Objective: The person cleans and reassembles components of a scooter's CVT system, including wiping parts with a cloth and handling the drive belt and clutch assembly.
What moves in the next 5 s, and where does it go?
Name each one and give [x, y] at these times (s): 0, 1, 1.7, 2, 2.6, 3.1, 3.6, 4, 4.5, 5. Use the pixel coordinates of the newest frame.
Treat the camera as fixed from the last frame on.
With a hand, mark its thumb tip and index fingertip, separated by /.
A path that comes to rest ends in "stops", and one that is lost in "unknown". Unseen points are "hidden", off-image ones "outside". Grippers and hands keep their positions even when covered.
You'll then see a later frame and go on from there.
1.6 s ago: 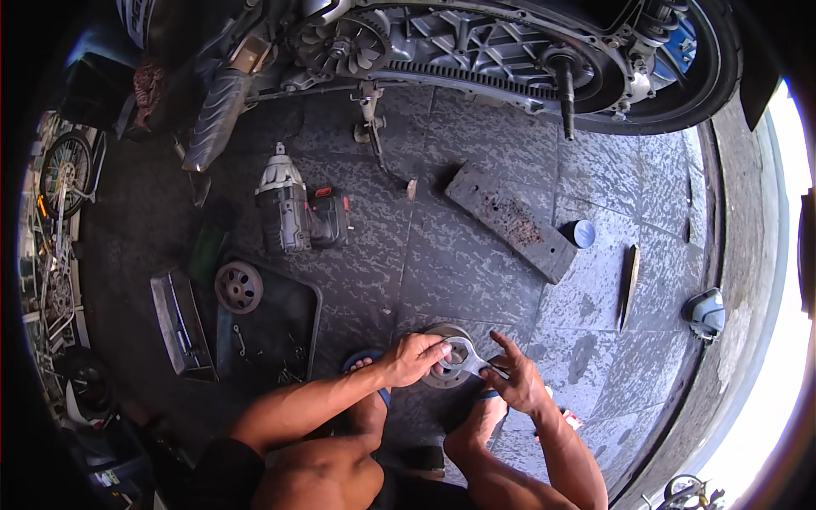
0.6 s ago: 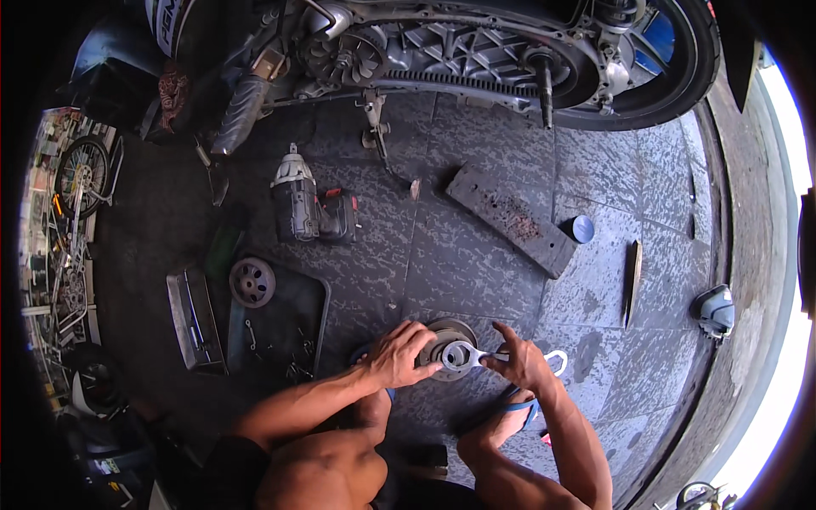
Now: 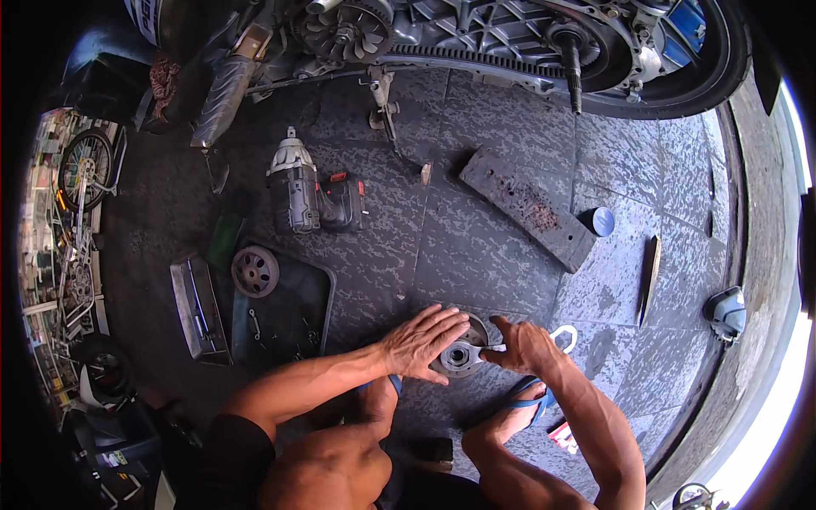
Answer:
round metal clutch pulley assembly: [462, 347] [475, 306] [480, 312] [482, 307] [486, 310] [478, 308] [474, 311] [475, 299] [483, 299] [476, 303]
large flat double-ended ring wrench: [502, 348] [488, 331] [511, 345] [518, 348] [523, 346] [516, 344] [515, 341] [517, 330] [524, 338] [517, 335]
left hand: [443, 382]/[465, 323] [468, 339]/[483, 284] [475, 336]/[485, 284] [479, 332]/[489, 281] [482, 332]/[490, 284] [476, 329]/[482, 283] [481, 329]/[488, 282] [474, 318]/[476, 265] [480, 319]/[484, 260] [473, 323]/[480, 268]
right hand: [487, 355]/[501, 324] [483, 331]/[519, 308] [480, 331]/[521, 306] [561, 266]/[575, 208] [609, 136]/[588, 102] [599, 146]/[574, 90] [550, 257]/[553, 228] [574, 316]/[573, 299] [539, 379]/[541, 354] [467, 359]/[469, 348]

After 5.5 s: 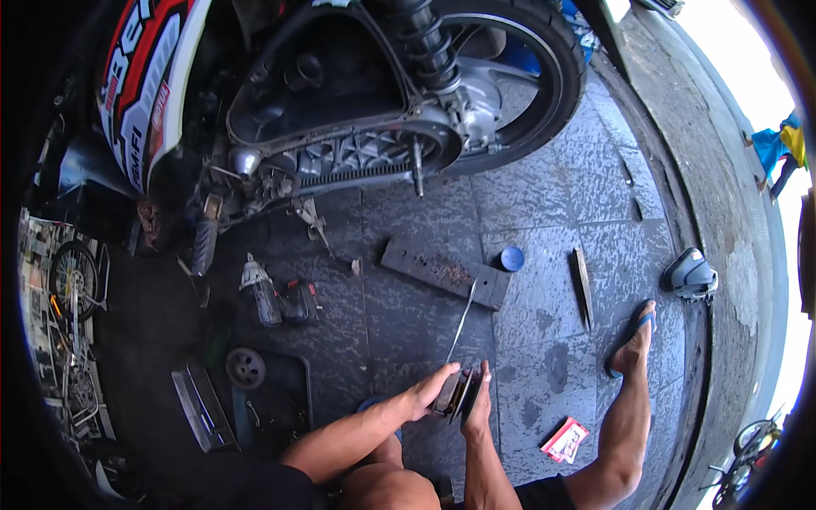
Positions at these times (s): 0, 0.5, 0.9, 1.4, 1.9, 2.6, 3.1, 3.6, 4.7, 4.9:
round metal clutch pulley assembly: [458, 394] [470, 394] [478, 390] [479, 387] [480, 384] [484, 377] [472, 430] [429, 371] [437, 365] [461, 384]
large flat double-ended ring wrench: [460, 325] [470, 324] [479, 319] [483, 316] [486, 313] [477, 297] [482, 370] [475, 328] [363, 323] [363, 323]
wooden-handled wire brush: [581, 288] [581, 288] [581, 288] [581, 288] [581, 288] [581, 288] [581, 288] [589, 288] [508, 339] [523, 349]
left hand: [455, 364]/[468, 386] [448, 342]/[470, 365] [458, 333]/[479, 368] [636, 364]/[637, 352] [468, 323]/[491, 358] [504, 321]/[523, 345] [481, 342]/[486, 354] [465, 344]/[440, 342] [410, 340]/[415, 354] [436, 361]/[431, 372]
right hand: [491, 375]/[483, 363] [500, 367]/[480, 360] [519, 354]/[496, 351] [564, 325]/[541, 321] [538, 334]/[506, 333] [589, 318]/[567, 311] [590, 309]/[582, 297] [585, 316]/[607, 311] [472, 357]/[474, 352] [491, 362]/[481, 359]

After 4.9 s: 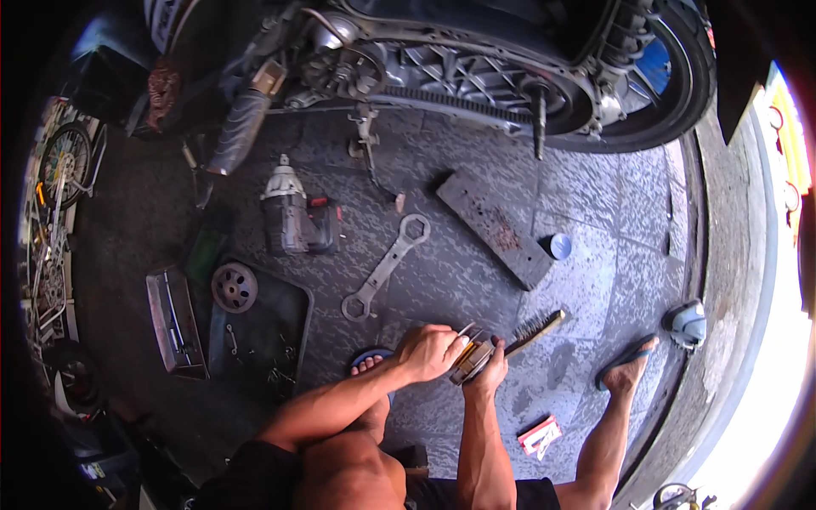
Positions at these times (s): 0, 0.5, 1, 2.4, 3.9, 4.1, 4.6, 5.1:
round metal clutch pulley assembly: [471, 358] [460, 388] [460, 375] [482, 398] [462, 439] [462, 435] [467, 435] [456, 421]
wooden-handled wire brush: [529, 337] [527, 335] [530, 396] [514, 424] [537, 445] [535, 431] [639, 476] [635, 506]
left hand: [460, 332]/[449, 340] [472, 334]/[471, 352] [432, 318]/[440, 340] [453, 378]/[446, 360] [489, 408]/[461, 392] [477, 399]/[454, 386] [475, 414]/[459, 391] [443, 381]/[436, 369]
right hand: [502, 342]/[490, 335] [489, 346]/[470, 337] [516, 412]/[492, 401] [515, 424]/[508, 399] [557, 415]/[582, 400] [562, 433]/[576, 417] [600, 443]/[602, 407] [567, 490]/[575, 432]

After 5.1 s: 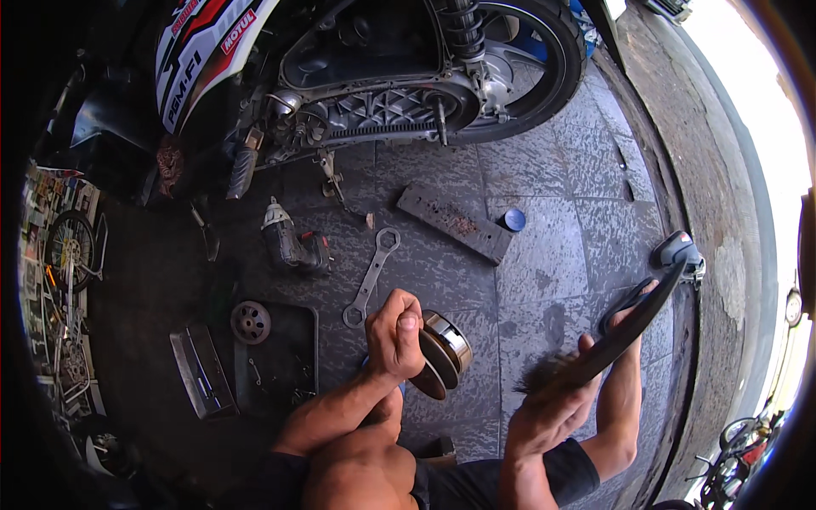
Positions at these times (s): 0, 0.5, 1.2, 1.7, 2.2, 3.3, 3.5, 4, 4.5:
round metal clutch pulley assembly: [439, 353] [454, 349] [442, 344] [441, 342] [462, 385] [437, 358] [443, 355] [429, 356] [428, 355]
wooden-handled wire brush: [602, 351] [510, 353] [501, 350] [600, 339] [494, 339] [607, 315] [506, 345] [541, 316] [616, 295]
left hand: [412, 310]/[414, 316] [411, 284]/[423, 296] [382, 284]/[401, 305] [372, 278]/[397, 306] [496, 421]/[466, 377] [389, 323]/[396, 320] [398, 311]/[404, 312] [383, 319]/[388, 319] [382, 338]/[382, 325]
right hand: [559, 393]/[553, 344] [508, 371]/[520, 349] [494, 377]/[507, 353] [519, 367]/[532, 332] [500, 355]/[481, 349] [596, 357]/[582, 320] [501, 373]/[510, 359] [529, 362]/[545, 331] [591, 344]/[604, 297]

